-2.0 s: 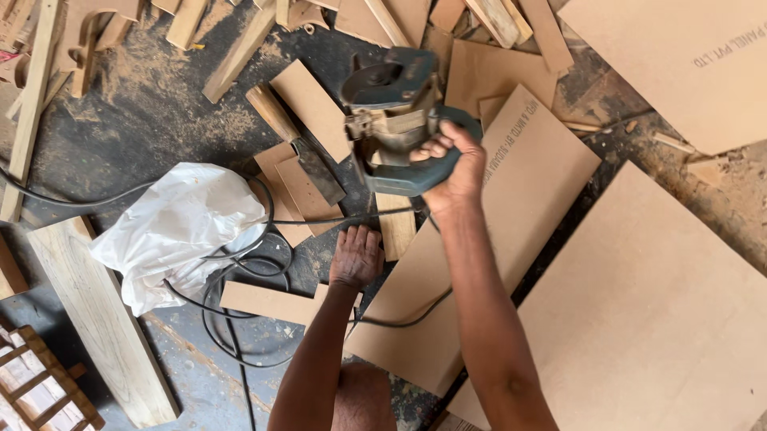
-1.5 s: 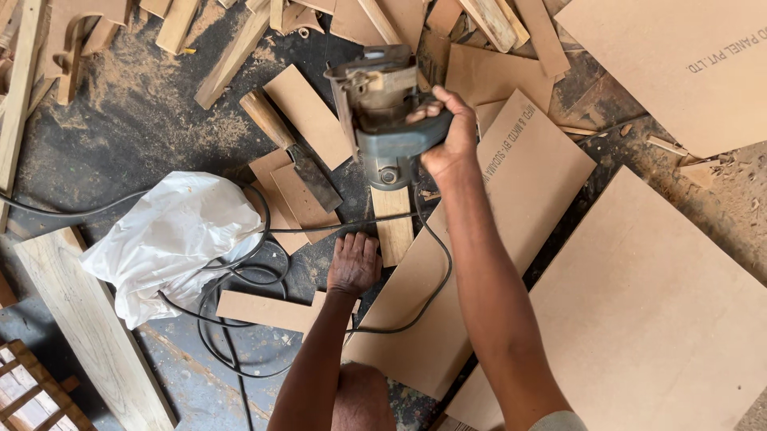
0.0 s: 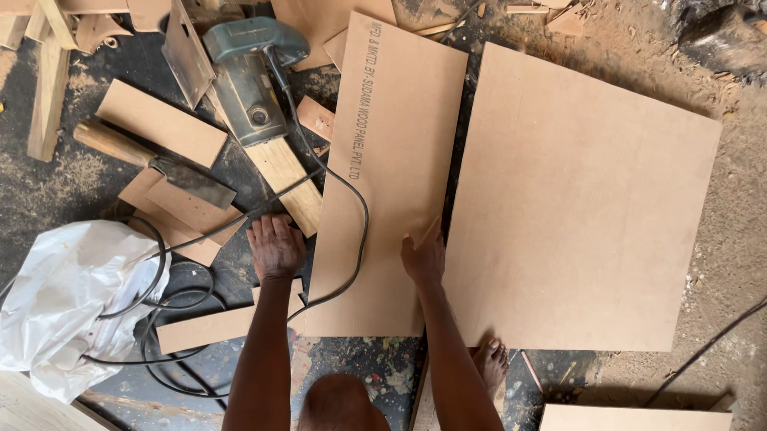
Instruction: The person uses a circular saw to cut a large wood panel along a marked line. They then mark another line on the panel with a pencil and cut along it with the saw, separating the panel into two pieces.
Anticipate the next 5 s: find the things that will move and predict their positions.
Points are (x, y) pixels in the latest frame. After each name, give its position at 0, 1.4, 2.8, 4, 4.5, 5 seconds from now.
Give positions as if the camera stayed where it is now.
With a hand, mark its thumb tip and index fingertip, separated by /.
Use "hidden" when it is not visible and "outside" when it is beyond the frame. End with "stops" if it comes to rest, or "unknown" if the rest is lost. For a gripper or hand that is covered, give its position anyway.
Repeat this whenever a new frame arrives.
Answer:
narrow MDF panel with printed text: (389, 182) (547, 159) (610, 285) (671, 274) stops
plain narrow MDF panel: (635, 419) (635, 419) (635, 419) (635, 419) outside outside
left hand: (293, 224)/(288, 217) (276, 208)/(256, 194) (241, 203)/(229, 194) unknown
right hand: (406, 233)/(444, 214) (629, 182)/(633, 193) (613, 330)/(624, 327) (585, 366)/(577, 363) outside outside

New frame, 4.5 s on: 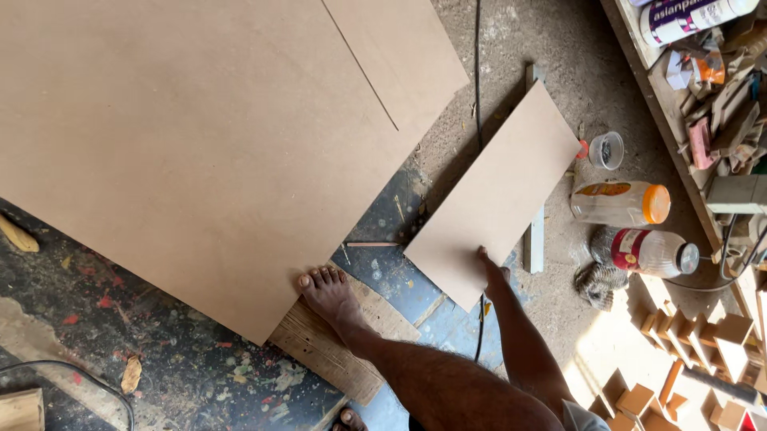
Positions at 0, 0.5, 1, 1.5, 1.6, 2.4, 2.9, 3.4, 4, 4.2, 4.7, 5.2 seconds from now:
plain narrow MDF panel: (494, 195) (504, 172) (289, 96) (136, 149) (140, 152) (184, 172) (209, 192) (214, 195) (218, 196) (217, 196) (186, 176) (175, 169)
right hand: (476, 239)/(488, 260) (509, 225)/(511, 243) (379, 151)/(386, 172) (256, 158)/(273, 176) (257, 164)/(271, 174) (274, 195)/(260, 155) (292, 206)/(277, 169) (293, 210)/(279, 173) (294, 209)/(281, 172) (295, 209)/(281, 173) (296, 207)/(287, 170) (303, 211)/(293, 176)

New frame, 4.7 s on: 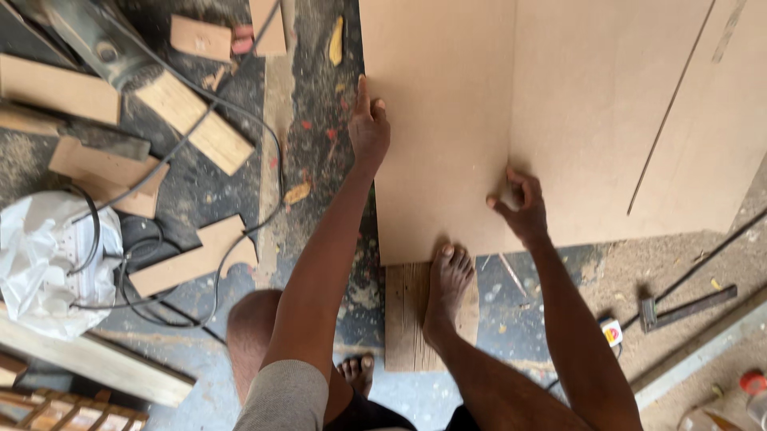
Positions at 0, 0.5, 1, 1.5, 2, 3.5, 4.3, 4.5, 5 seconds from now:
plain narrow MDF panel: (440, 108) (441, 94) (441, 88) (443, 94) (443, 116) (441, 139) (434, 94) stops
left hand: (382, 84)/(357, 46) (381, 32)/outside (382, 33)/outside (397, 49)/outside (398, 134)/(357, 92) (391, 266)/(385, 262) outside outside (409, 6)/outside
right hand: (484, 199)/(507, 167) (484, 206)/(504, 175) (487, 207)/(507, 175) (488, 206)/(511, 174) (489, 210)/(509, 171) (486, 211)/(506, 176) (478, 213)/(496, 178) (475, 215)/(493, 182) (472, 218)/(492, 185)

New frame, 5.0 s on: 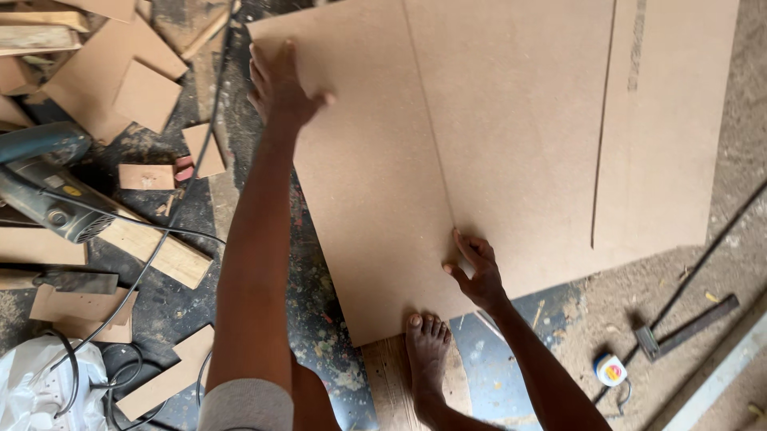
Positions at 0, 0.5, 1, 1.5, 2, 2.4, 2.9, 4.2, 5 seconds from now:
pencil: (489, 326) (489, 326) (489, 326) (535, 312) (487, 274) (479, 276) (483, 304) (480, 290) (489, 310)
left hand: (335, 96)/(287, 26) (401, 194)/(382, 108) (393, 191)/(375, 109) (396, 192)/(386, 107) (393, 197)/(381, 110) (392, 198)/(379, 111) (393, 201)/(379, 114) (386, 197)/(369, 119) (391, 201)/(374, 118)
right hand: (445, 268)/(456, 234) (449, 272)/(462, 246) (489, 356)/(504, 345) (508, 331)/(513, 328) (465, 268)/(469, 259) (457, 270)/(458, 258) (462, 300)/(462, 288) (459, 293)/(460, 286) (469, 313)/(467, 308)

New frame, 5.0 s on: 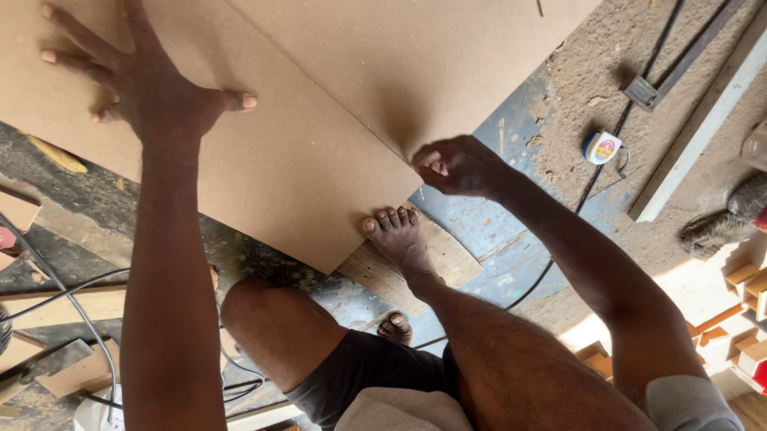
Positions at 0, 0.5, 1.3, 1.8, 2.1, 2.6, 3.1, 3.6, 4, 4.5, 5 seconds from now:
pencil: (429, 163) (338, 75) (345, 80) (420, 157) (396, 104) outside outside outside outside outside outside
left hand: (254, 93)/outside (254, 99)/outside (258, 102)/outside (262, 102)/outside (276, 91)/outside (268, 94)/outside (241, 43)/outside (235, 43)/outside stops
right hand: (417, 168)/(413, 162) (327, 88)/(320, 79) (335, 94)/(327, 84) (403, 160)/(396, 151) (382, 111)/(382, 99) outside outside outside outside outside outside

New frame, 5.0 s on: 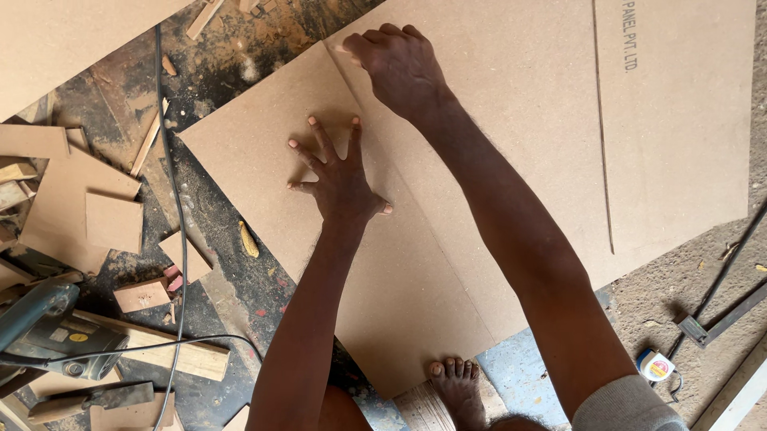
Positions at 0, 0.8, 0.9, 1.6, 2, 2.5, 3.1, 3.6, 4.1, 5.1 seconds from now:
pencil: (344, 50) (361, 93) (356, 86) (340, 45) (340, 58) (338, 51) (411, 172) (399, 166) (401, 177) (462, 283)
right hand: (364, 54)/(354, 47) (373, 78)/(367, 69) (359, 62)/(355, 51) (348, 42)/(339, 33) (362, 66)/(349, 58) (358, 61)/(349, 48) (428, 173)/(411, 163) (424, 180)/(406, 166) (412, 163)/(399, 156) (489, 301)/(474, 287)

